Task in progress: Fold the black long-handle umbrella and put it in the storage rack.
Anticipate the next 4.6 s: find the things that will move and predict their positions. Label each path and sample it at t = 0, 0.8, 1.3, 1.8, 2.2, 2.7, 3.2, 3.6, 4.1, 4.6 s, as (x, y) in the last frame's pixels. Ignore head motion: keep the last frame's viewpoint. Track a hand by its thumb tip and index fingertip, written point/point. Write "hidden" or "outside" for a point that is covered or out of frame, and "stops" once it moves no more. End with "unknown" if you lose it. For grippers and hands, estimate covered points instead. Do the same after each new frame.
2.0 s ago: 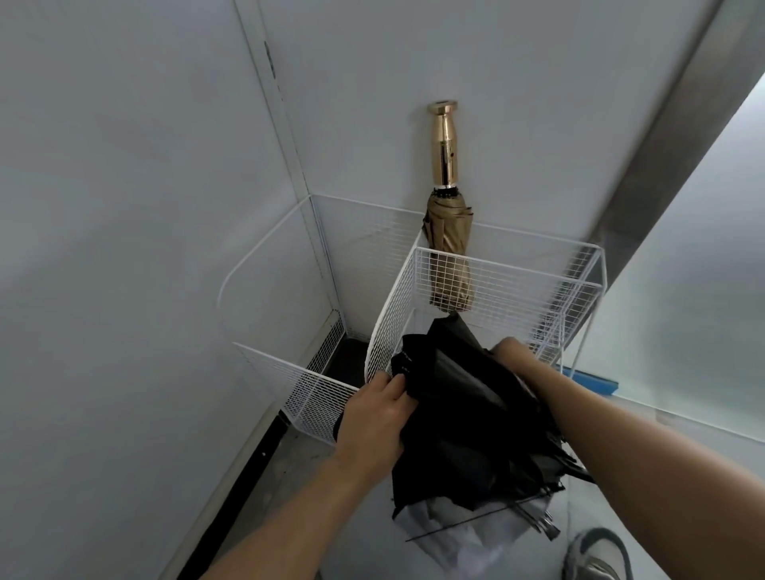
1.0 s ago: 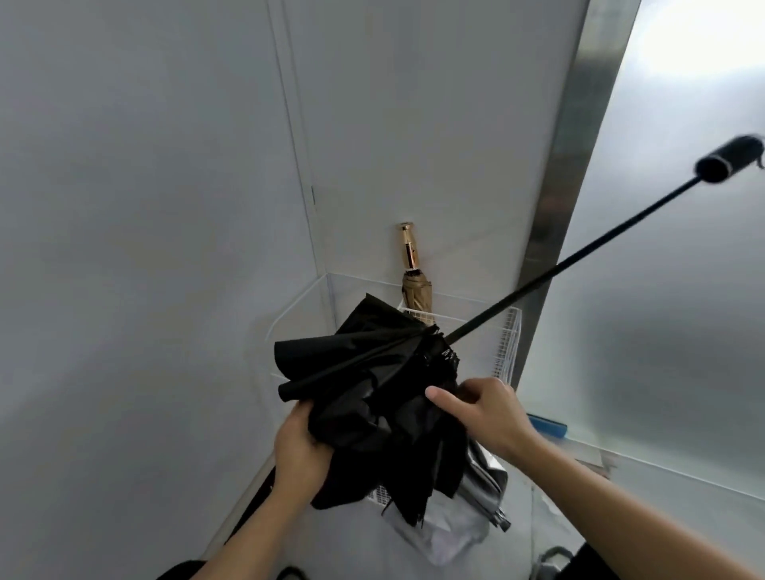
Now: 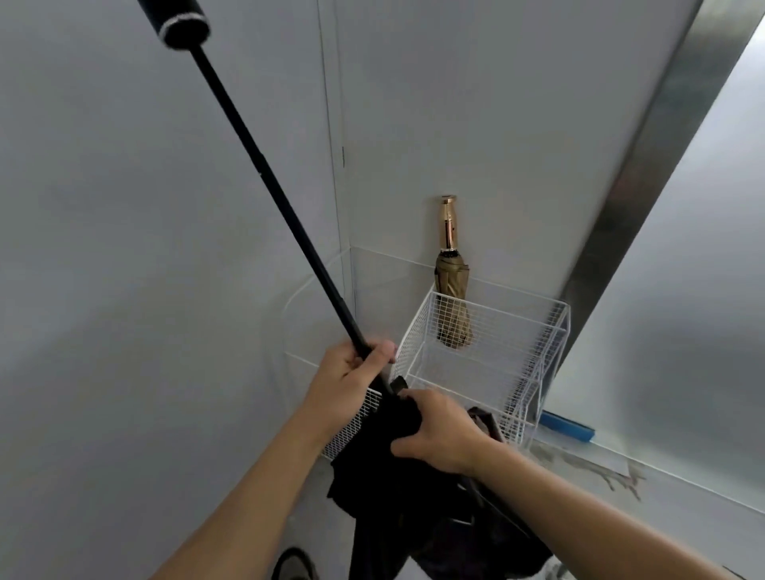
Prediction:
black long-shaft umbrella: (400, 460) (400, 396) (402, 395) (402, 393) (400, 398) (406, 411) (401, 395) (396, 399) (407, 416) (398, 422)
left hand: (388, 340)/(400, 359) (381, 318)/(388, 351) (386, 320)/(389, 351) (388, 318)/(390, 350) (380, 313)/(384, 345) (378, 319)/(384, 351) (387, 316)/(388, 348) (379, 318)/(382, 349) (384, 309)/(396, 325) (344, 311)/(354, 323)
right hand: (388, 447)/(393, 423) (433, 288)/(448, 288) (440, 285)/(455, 292) (442, 285)/(461, 293) (455, 276)/(476, 275) (480, 296)/(497, 291) (442, 288)/(458, 291) (450, 283)/(474, 293) (439, 435)/(452, 378) (473, 388)/(482, 392)

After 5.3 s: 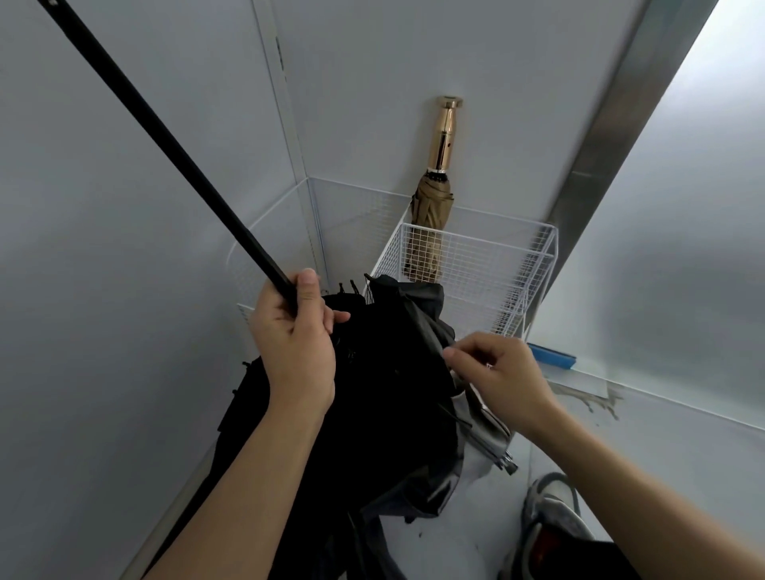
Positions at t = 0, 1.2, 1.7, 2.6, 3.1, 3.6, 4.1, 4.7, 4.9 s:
black long-shaft umbrella: (377, 401) (368, 405) (368, 397) (369, 402) (373, 401) (383, 406) (390, 412) (384, 404) (374, 401)
left hand: (303, 272)/(318, 287) (322, 268)/(330, 331) (286, 258)/(308, 326) (308, 268)/(332, 339) (306, 269)/(339, 338) (340, 269)/(349, 339) (345, 277)/(355, 343) (325, 275)/(346, 335) (294, 274)/(332, 334)
right hand: (445, 349)/(445, 365) (398, 386)/(402, 347) (467, 311)/(472, 336) (437, 322)/(460, 347) (391, 366)/(388, 369) (439, 349)/(418, 318) (424, 327)/(417, 315) (406, 349)/(400, 359) (428, 325)/(429, 339)

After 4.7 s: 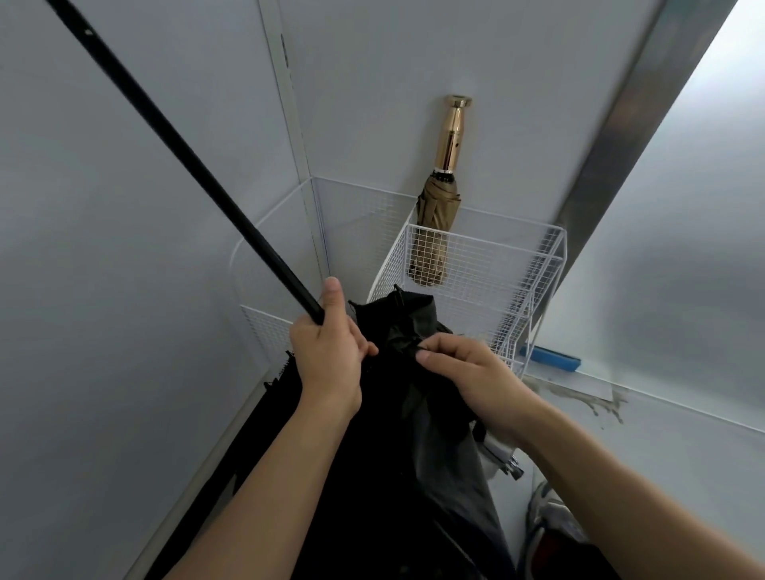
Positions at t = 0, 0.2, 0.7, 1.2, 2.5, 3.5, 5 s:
left hand: (332, 279)/(354, 341) (299, 277)/(340, 340) (321, 275)/(356, 342) (328, 266)/(343, 335) (310, 260)/(323, 328) (332, 266)/(331, 340) (310, 278)/(345, 352)
right hand: (414, 355)/(408, 365) (438, 332)/(440, 345) (378, 434)/(414, 419) (468, 323)/(465, 319) (489, 338)/(513, 347) (481, 351)/(481, 363) (389, 445)/(397, 454)

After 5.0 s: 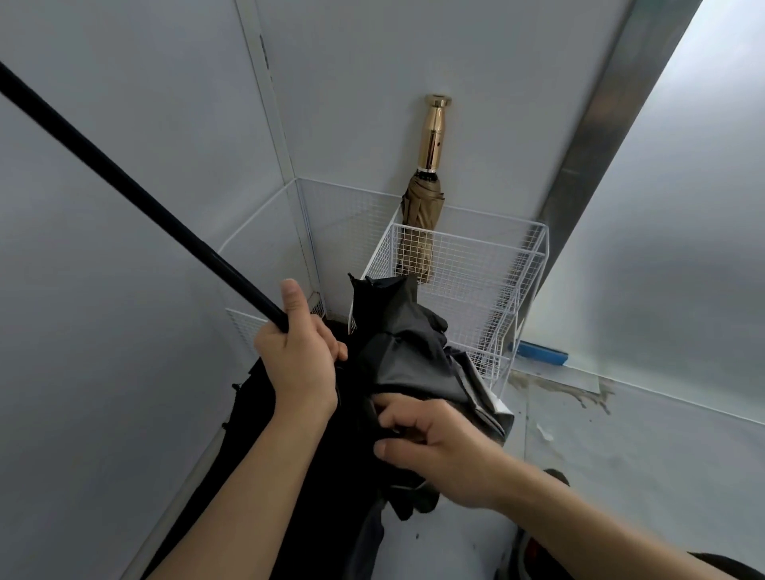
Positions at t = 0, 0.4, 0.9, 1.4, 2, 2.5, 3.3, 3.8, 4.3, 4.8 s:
black long-shaft umbrella: (362, 407) (375, 419) (389, 434) (380, 437) (365, 419) (376, 422) outside outside (417, 546) (424, 534)
left hand: (291, 279)/(327, 352) (329, 277)/(333, 345) (355, 278)/(341, 343) (337, 276)/(335, 340) (282, 277)/(324, 348) (287, 278)/(329, 344) (469, 381)/(484, 490) (381, 410)/(399, 492) (317, 368)/(346, 428) (367, 352)/(407, 418)
right hand: (375, 442)/(383, 451) (428, 378)/(420, 326) (429, 331)/(424, 331) (411, 360)/(408, 362) (391, 414)/(401, 389) (392, 454)/(406, 360) outside/(432, 535) (491, 534)/(520, 543) (517, 473)/(519, 493) (431, 454)/(432, 469)

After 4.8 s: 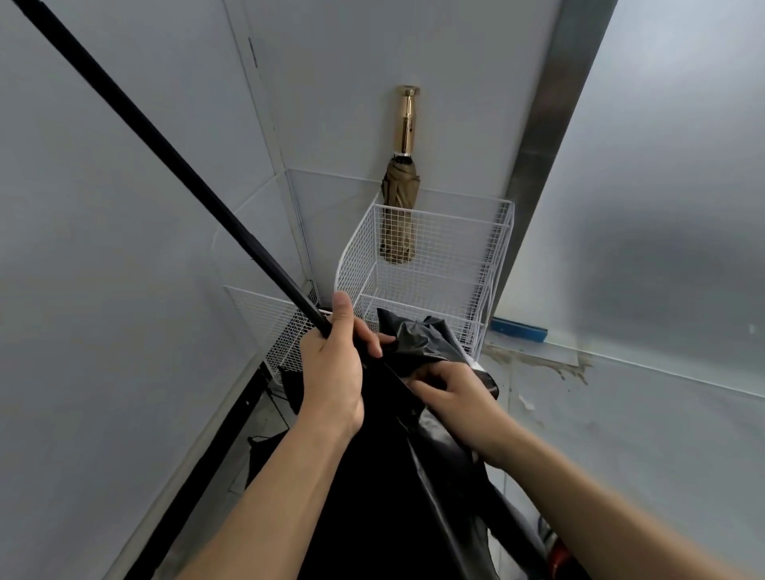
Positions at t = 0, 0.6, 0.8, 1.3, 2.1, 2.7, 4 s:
black long-shaft umbrella: (392, 437) (378, 425) (374, 428) (388, 422) (408, 449) (386, 444) (367, 433)
left hand: (341, 290)/(374, 339) (302, 290)/(329, 340) (293, 291)/(324, 334) (321, 288)/(352, 343) (388, 295)/(406, 361) (351, 289)/(355, 366) (299, 291)/(332, 335)
right hand: (401, 382)/(402, 395) (456, 338)/(462, 350) (412, 392)/(421, 394) (387, 391)/(400, 379) (420, 401)/(418, 405) (454, 368)/(456, 375) (383, 375)/(379, 367)

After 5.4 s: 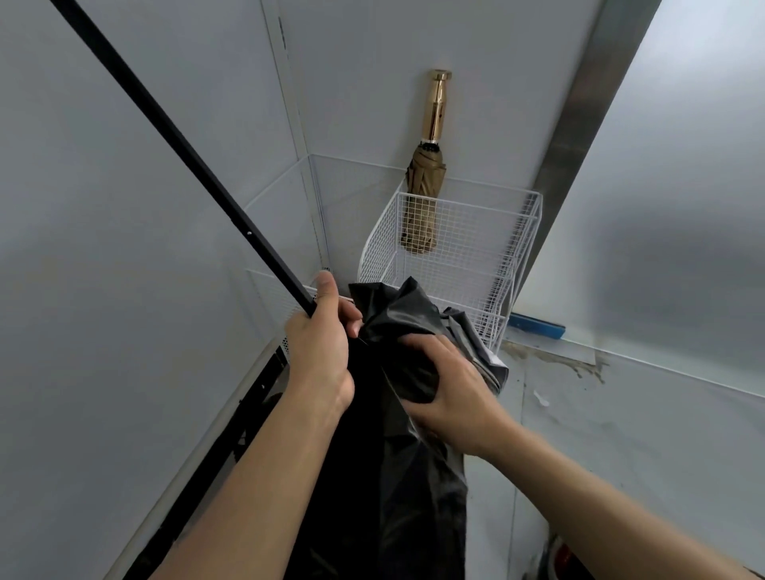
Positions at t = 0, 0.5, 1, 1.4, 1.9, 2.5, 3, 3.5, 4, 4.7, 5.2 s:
black long-shaft umbrella: (385, 413) (399, 426) (404, 435) (390, 427) (391, 407) (391, 409) (370, 416) (382, 386) (320, 366) (242, 449) (253, 454)
left hand: (324, 273)/(356, 320) (391, 290)/(410, 322) (363, 282)/(387, 329) (355, 284)/(370, 334) (305, 277)/(340, 312) (317, 274)/(367, 300) (295, 272)/(326, 311) (256, 279)/(297, 305) (199, 278)/(245, 299) (38, 395)/(121, 400) (68, 382)/(143, 393)
right hand: (388, 398)/(394, 340) (427, 414)/(422, 404) (428, 358)/(407, 356) (460, 351)/(458, 359) (460, 328)/(455, 323) (405, 355)/(419, 345) (426, 331)/(419, 343) (463, 373)/(439, 354) (386, 364)/(385, 352) (298, 421)/(290, 350) (333, 338)/(328, 337)

